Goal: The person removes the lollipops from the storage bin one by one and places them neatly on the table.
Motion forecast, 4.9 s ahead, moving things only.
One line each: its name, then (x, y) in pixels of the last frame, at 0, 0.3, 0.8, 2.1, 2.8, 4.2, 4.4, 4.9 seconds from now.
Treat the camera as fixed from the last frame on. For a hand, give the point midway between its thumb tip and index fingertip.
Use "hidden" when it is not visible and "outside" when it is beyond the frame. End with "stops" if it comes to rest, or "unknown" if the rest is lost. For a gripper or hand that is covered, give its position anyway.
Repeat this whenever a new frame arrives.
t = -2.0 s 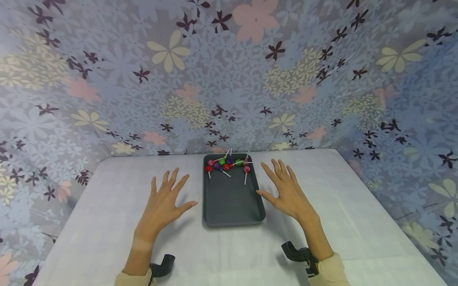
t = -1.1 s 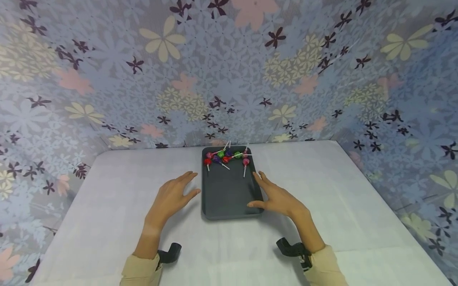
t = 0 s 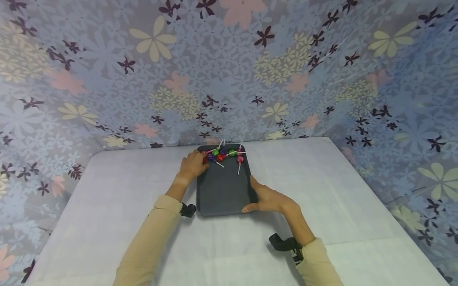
red lollipop: (205, 160) (203, 164) (205, 166) (207, 163) (184, 162) (163, 165) stops
left hand: (213, 163) (214, 165) (214, 166) (213, 162) (190, 161) (169, 164) (170, 163) (194, 151)

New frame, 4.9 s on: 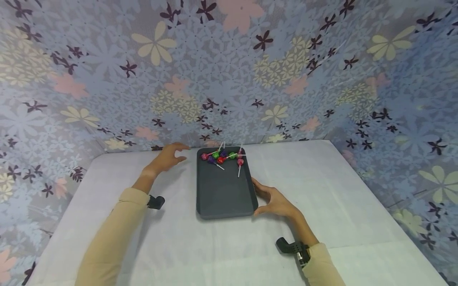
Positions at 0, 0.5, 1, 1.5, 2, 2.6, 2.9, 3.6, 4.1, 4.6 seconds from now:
purple lollipop: (210, 160) (211, 162) (210, 165) (216, 177) (218, 178) (220, 182) (220, 182) (221, 172) (208, 169) (187, 173)
left hand: (194, 154) (219, 160) (217, 165) (221, 172) (226, 178) (226, 180) (228, 181) (226, 171) (213, 168) (195, 172)

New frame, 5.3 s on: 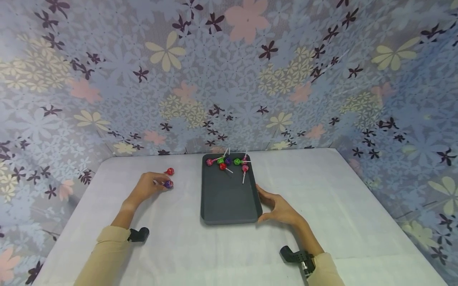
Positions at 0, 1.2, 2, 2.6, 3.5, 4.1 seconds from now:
red lollipop: (223, 167) (223, 167) (223, 167) (223, 167) (226, 179) (227, 180)
left hand: (175, 183) (177, 179) (226, 165) (230, 165) (233, 180) (234, 181)

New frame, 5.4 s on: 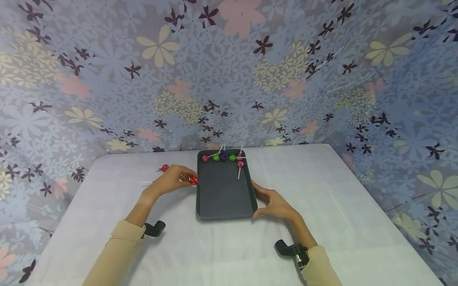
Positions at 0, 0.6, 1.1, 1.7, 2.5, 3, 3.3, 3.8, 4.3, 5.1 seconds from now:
red lollipop: (193, 180) (164, 195) (157, 196) (157, 196) (152, 199) stops
pink lollipop: (205, 158) (205, 158) (205, 158) (205, 158) (205, 158) (205, 159) (205, 160) (204, 168) (210, 175) (216, 179)
left hand: (200, 181) (173, 194) (165, 195) (166, 195) (201, 166) (214, 159) (213, 159) (212, 163) (215, 174) (224, 179)

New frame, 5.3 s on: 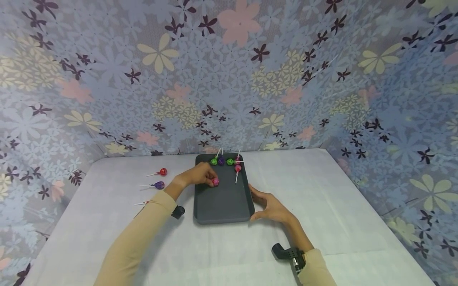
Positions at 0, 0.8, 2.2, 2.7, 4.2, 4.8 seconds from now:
pink lollipop: (215, 182) (207, 175) (158, 202) (149, 213) (147, 218) (145, 218)
left hand: (222, 181) (215, 175) (165, 202) (158, 212) (157, 216) (164, 204)

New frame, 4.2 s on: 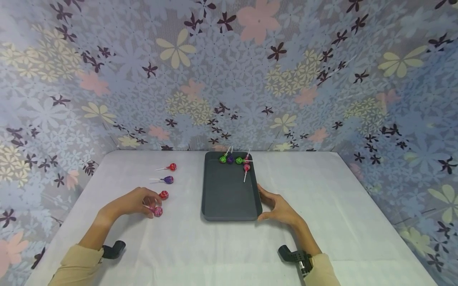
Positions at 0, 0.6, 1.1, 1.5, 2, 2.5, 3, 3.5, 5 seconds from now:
left hand: (166, 210) (173, 199) (193, 187) (208, 176) (220, 166) (224, 160) (227, 158) (229, 158) (232, 165)

